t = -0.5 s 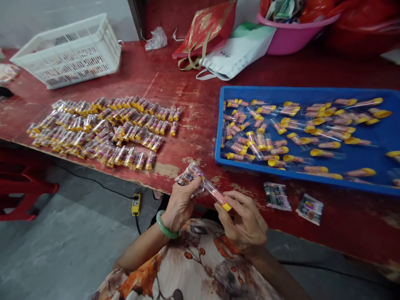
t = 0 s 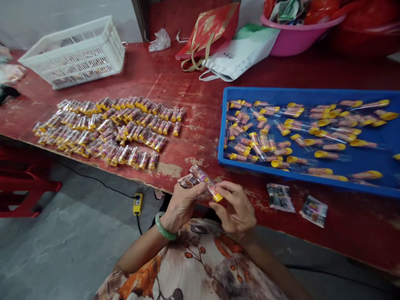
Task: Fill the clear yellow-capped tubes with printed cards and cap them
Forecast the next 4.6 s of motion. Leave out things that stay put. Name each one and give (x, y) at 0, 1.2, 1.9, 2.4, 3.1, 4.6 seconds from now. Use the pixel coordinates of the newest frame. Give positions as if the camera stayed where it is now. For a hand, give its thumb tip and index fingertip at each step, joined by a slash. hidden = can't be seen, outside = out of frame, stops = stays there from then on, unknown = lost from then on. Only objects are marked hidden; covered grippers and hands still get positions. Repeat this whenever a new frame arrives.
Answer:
stack of printed cards: (187, 181) (192, 189) (182, 189) (161, 183) (156, 183) (162, 188)
clear yellow-capped tube: (208, 184) (209, 189) (197, 188) (180, 175) (171, 148) (171, 148)
left hand: (208, 184)/(205, 179) (213, 197)/(212, 194) (198, 195)/(200, 192) (171, 183)/(177, 185) (167, 179)/(168, 179) (170, 181)/(170, 180)
right hand: (215, 202)/(216, 192) (220, 204)/(213, 195) (207, 204)/(199, 194) (171, 167)/(175, 163) (216, 140)/(215, 142) (194, 204)/(192, 199)

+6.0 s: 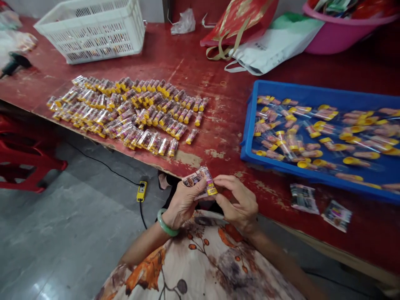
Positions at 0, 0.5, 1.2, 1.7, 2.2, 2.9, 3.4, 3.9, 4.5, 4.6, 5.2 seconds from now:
stack of printed cards: (191, 179) (192, 180) (188, 180) (186, 181) (185, 177) (157, 167) (147, 167) (145, 166) (172, 172) (184, 176) (206, 171)
clear yellow-capped tube: (208, 182) (209, 182) (202, 179) (199, 177) (196, 179) (184, 149) (180, 152) (177, 155) (172, 151) stops
left hand: (207, 179)/(206, 176) (211, 181)/(208, 177) (204, 179)/(204, 177) (202, 181)/(201, 178) (199, 180)/(201, 179) (165, 159)/(169, 161) (154, 156)/(157, 158) (153, 157)/(155, 159) (179, 168)/(180, 168) (194, 174)/(193, 173) (223, 176)/(214, 168)
right hand: (218, 192)/(213, 184) (218, 192)/(212, 188) (210, 191)/(204, 188) (209, 190)/(203, 185) (196, 167)/(195, 164) (179, 148)/(184, 144) (175, 147)/(178, 145) (172, 149)/(176, 149) (277, 134)/(273, 134) (272, 136)/(270, 133) (302, 141)/(294, 133)

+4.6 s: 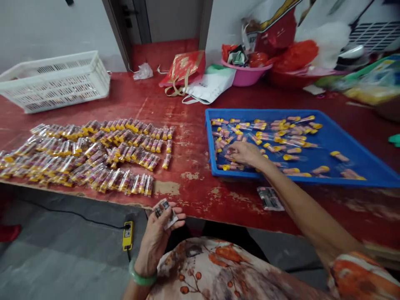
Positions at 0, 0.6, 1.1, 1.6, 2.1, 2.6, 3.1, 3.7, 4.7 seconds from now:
stack of printed cards: (164, 212) (183, 202) (182, 205) (174, 205) (176, 200) (186, 202) (184, 202) (184, 204) (189, 207)
clear yellow-capped tube: hidden (246, 163) (211, 218) (214, 226) (208, 226) (216, 231) (209, 219) (213, 222) (217, 219)
left hand: (173, 207)/(173, 205) (198, 204)/(190, 196) (199, 208)/(196, 204) (185, 205)/(180, 197) (186, 199)/(182, 196) (197, 199)/(193, 198) (194, 199)/(192, 196) (196, 201)/(195, 199) (210, 211)/(203, 206)
right hand: (231, 153)/(229, 150) (247, 158)/(240, 151) (200, 215)/(200, 202) (208, 225)/(203, 210) (206, 231)/(205, 226) (214, 233)/(214, 228) (209, 226)/(205, 224) (211, 223)/(210, 217) (217, 224)/(217, 214)

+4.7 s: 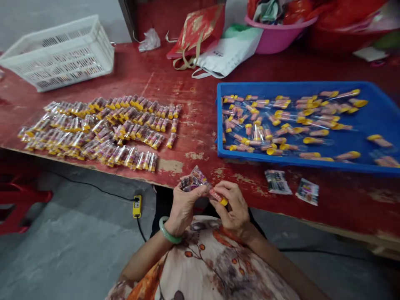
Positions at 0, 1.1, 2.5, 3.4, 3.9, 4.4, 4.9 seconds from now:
stack of printed cards: (188, 182) (197, 192) (192, 193) (188, 192) (187, 192) (184, 189) (169, 188)
clear yellow-capped tube: (215, 194) (210, 191) (204, 191) (200, 190) (197, 190) (195, 186) (175, 177)
left hand: (209, 186)/(203, 182) (213, 201)/(211, 195) (209, 202)/(208, 198) (204, 200)/(205, 197) (201, 197)/(202, 196) (198, 193)/(201, 193) (174, 177)/(178, 184)
right hand: (215, 199)/(215, 190) (211, 198)/(212, 191) (215, 203)/(208, 193) (210, 203)/(204, 192) (208, 203)/(201, 195) (204, 199)/(197, 192) (182, 184)/(175, 179)

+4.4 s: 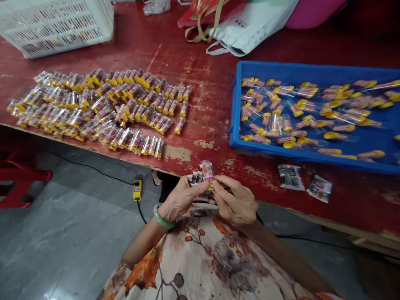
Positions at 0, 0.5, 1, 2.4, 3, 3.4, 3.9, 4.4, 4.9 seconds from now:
stack of printed cards: (196, 178) (177, 176) (156, 177) (210, 164) (199, 166) (202, 164) (208, 170) (194, 169) (191, 171)
clear yellow-capped tube: (209, 177) (184, 165) (168, 152) (166, 147) stops
clear yellow-capped tube: hidden hidden hidden (251, 177) (227, 188) (237, 199) (241, 188) (236, 195) (226, 195)
left hand: (212, 184)/(213, 184) (184, 165)/(187, 172) (153, 168)/(159, 169) (230, 167)/(221, 161) (215, 163)/(207, 163) (221, 165)/(213, 162) (224, 170)/(218, 165) (208, 166)/(204, 166) (205, 166)/(201, 166)
right hand: (216, 190)/(211, 183) (190, 173)/(184, 167) (170, 162)/(165, 158) (256, 173)/(247, 161) (232, 191)/(236, 182) (233, 191)/(231, 185) (239, 182)/(237, 179) (237, 204)/(248, 197) (231, 206)/(239, 203)

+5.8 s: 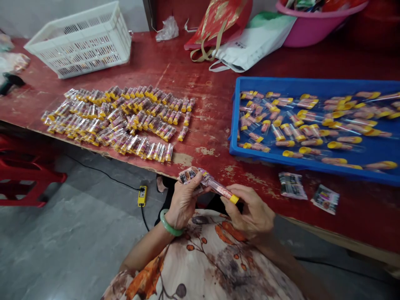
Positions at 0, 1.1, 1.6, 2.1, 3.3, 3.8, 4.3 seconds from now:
stack of printed cards: (189, 176) (187, 175) (188, 177) (195, 180) (199, 188) stops
clear yellow-capped tube: (223, 191) (218, 191) (217, 191) (211, 185) (214, 187) (214, 186) (217, 188)
left hand: (203, 173)/(200, 172) (201, 173)/(198, 168) (206, 178)/(203, 174) (212, 186)/(210, 181) (218, 195)/(220, 190) (216, 191)/(220, 193) (218, 193)/(223, 192)
right hand: (224, 198)/(229, 193) (220, 200)/(224, 196) (216, 199)/(225, 193) (215, 199)/(219, 185) (224, 198)/(220, 189) (220, 197)/(220, 188) (223, 203)/(224, 191)

